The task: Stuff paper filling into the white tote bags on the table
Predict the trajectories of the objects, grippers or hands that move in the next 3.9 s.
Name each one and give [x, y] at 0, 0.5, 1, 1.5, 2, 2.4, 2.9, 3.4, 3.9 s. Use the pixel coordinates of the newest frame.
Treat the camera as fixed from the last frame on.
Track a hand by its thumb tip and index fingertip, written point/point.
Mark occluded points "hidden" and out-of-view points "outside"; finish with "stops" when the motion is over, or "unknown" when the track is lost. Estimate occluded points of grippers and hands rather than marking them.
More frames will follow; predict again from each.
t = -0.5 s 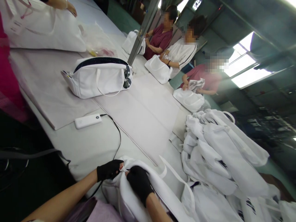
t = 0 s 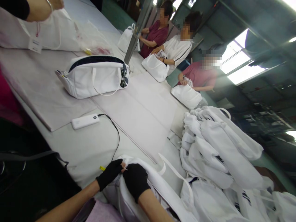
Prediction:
white zippered tote bag: [141, 194] [145, 191] [152, 199] [154, 208] [155, 218] outside outside outside outside
right hand: [125, 170]/[127, 172] [139, 174]/[140, 179] [172, 219]/outside outside outside outside outside outside outside

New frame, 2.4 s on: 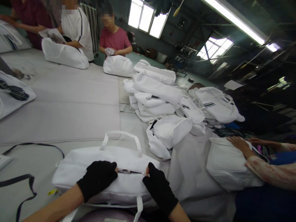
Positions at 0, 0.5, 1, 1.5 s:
left hand: [114, 169]/[114, 166] [127, 169]/[122, 163] [119, 169]/[119, 169] [114, 162]/[113, 170]
right hand: [148, 175]/[147, 166] [145, 179]/[140, 174] [128, 175]/[128, 173] [117, 167]/[119, 164]

